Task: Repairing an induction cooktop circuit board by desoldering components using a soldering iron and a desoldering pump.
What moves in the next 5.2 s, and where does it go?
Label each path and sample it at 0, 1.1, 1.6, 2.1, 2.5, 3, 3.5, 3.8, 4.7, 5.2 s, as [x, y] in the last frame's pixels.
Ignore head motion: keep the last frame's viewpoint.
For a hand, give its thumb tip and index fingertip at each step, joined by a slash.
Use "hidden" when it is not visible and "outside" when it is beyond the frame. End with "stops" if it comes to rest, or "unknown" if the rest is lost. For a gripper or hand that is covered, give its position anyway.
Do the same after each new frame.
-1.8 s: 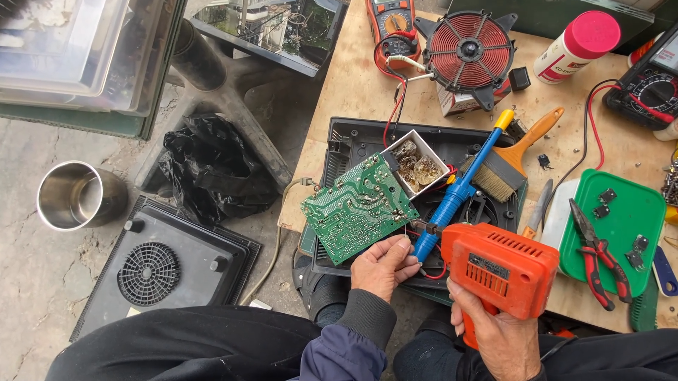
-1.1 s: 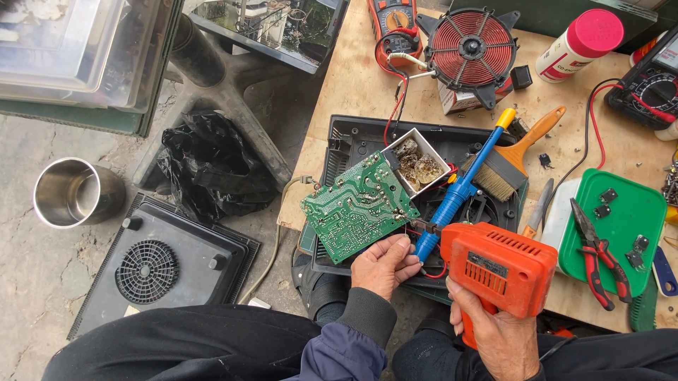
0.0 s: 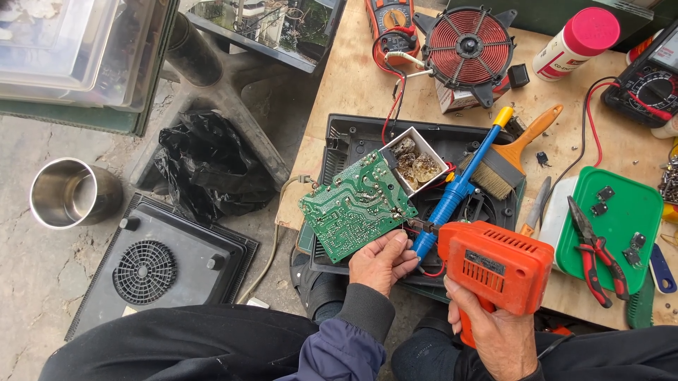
orange soldering gun: [494, 268] [515, 274] [509, 268] [507, 266] [521, 269] [667, 224] outside [647, 257] [531, 251] [520, 254]
left hand: [403, 236]/[405, 233] [405, 239]/[407, 235] [387, 252]/[388, 248] [387, 235]/[384, 225] [388, 243]/[388, 237] [395, 275]/[389, 258] [406, 262]/[402, 243] [403, 270]/[407, 249] [392, 249]/[392, 245] [382, 233]/[387, 234]
right hand: [449, 282]/[449, 294] [464, 287]/[458, 283] [459, 280]/[454, 278] [459, 280]/[457, 271] [470, 275]/[463, 276] [640, 220]/[604, 227] [655, 238]/[617, 241] [595, 264]/[559, 273] [485, 263]/[470, 269] [478, 270]/[469, 261]

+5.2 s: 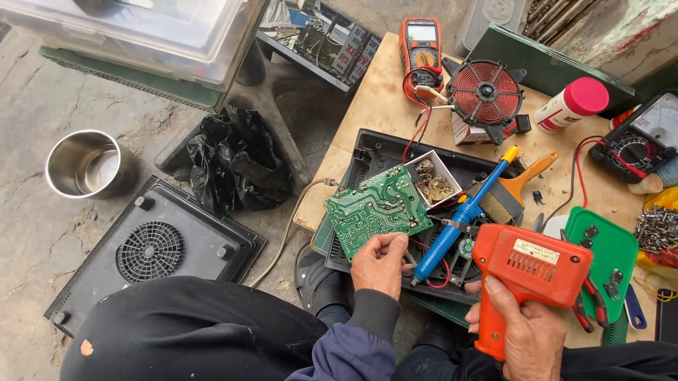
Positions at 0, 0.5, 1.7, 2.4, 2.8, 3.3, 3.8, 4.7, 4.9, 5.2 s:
orange soldering gun: [529, 267] [519, 268] [507, 265] stops
left hand: [404, 237]/[407, 240] [396, 228]/[396, 229] [403, 233]/[406, 236] [403, 233]/[406, 237] [402, 230]/[405, 235] [398, 228]/[402, 232] stops
right hand: [491, 277]/[480, 271] [485, 280]/[479, 273] [473, 279]/[461, 294] stops

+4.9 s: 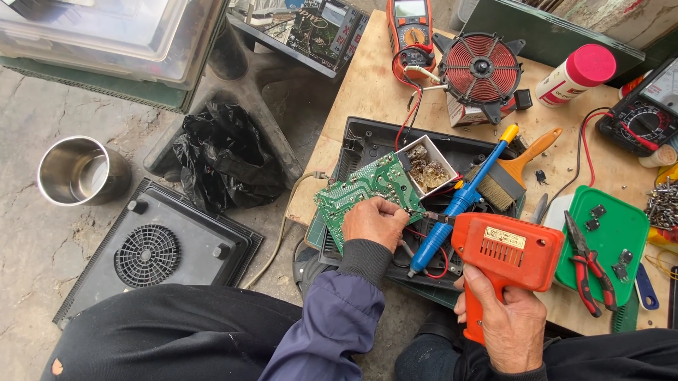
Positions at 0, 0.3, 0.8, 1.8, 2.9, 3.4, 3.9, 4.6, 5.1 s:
orange soldering gun: [505, 254] [505, 253] [505, 254] [528, 259] [538, 266] [523, 263] [517, 261] [520, 262] [511, 261]
left hand: [396, 216]/[401, 219] [398, 215]/[402, 218] [397, 218]/[403, 215] [408, 257]/[411, 247] [409, 253]/[412, 248] [401, 225]/[401, 228] [398, 228]/[398, 232] [398, 227]/[395, 234] [396, 227]/[393, 237]
right hand: [471, 269]/[459, 286] [470, 268]/[457, 288] [470, 268]/[456, 283] [490, 269]/[477, 274] [504, 277]/[480, 290] [488, 274]/[472, 296] [481, 274]/[469, 283] [484, 274]/[472, 279] [475, 276]/[463, 290]

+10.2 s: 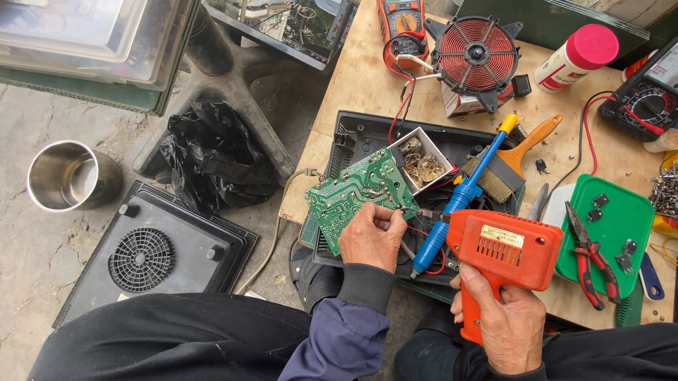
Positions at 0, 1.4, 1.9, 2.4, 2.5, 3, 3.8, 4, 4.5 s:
orange soldering gun: [502, 251] [526, 254] outside outside outside [660, 237] [647, 236] [646, 239] [639, 232]
green circuit board: [361, 196] [361, 196] [361, 196] [361, 196] [361, 196] [364, 201] [371, 194] [374, 194] [375, 190]
left hand: [394, 216]/[390, 226] [392, 217]/[391, 221] [394, 274]/[381, 246] [385, 286]/[367, 252] [379, 291]/[358, 257] [347, 228]/[332, 196] [382, 241]/[357, 163] [390, 240]/[360, 162] [420, 228]/[342, 158]
right hand: [466, 267]/[455, 285] [488, 267]/[471, 278] outside outside outside/[676, 254] [656, 226]/[621, 233] [620, 257]/[609, 253] [608, 278]/[629, 271] outside

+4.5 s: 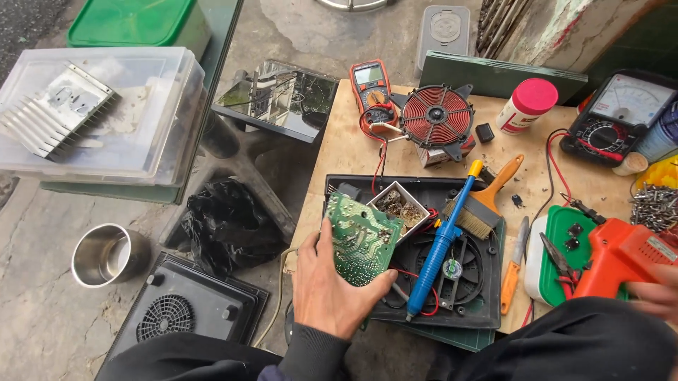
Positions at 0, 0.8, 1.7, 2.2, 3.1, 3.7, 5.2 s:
green circuit board: [361, 239] [350, 281] [376, 310] [380, 314] [381, 318] [378, 319] [377, 322]
left hand: [392, 270]/[323, 217] [349, 287]/[281, 255] [333, 308]/[320, 296] [334, 307]/[324, 300] [333, 310]/[323, 304] [332, 313]/[328, 306] [343, 323]/[335, 313]
right hand: [673, 283]/[654, 270] [376, 269]/[381, 257] [376, 273]/[384, 262] [376, 275]/[377, 270] [376, 274]/[383, 267] [375, 273]/[379, 268] [371, 279]/[378, 267]

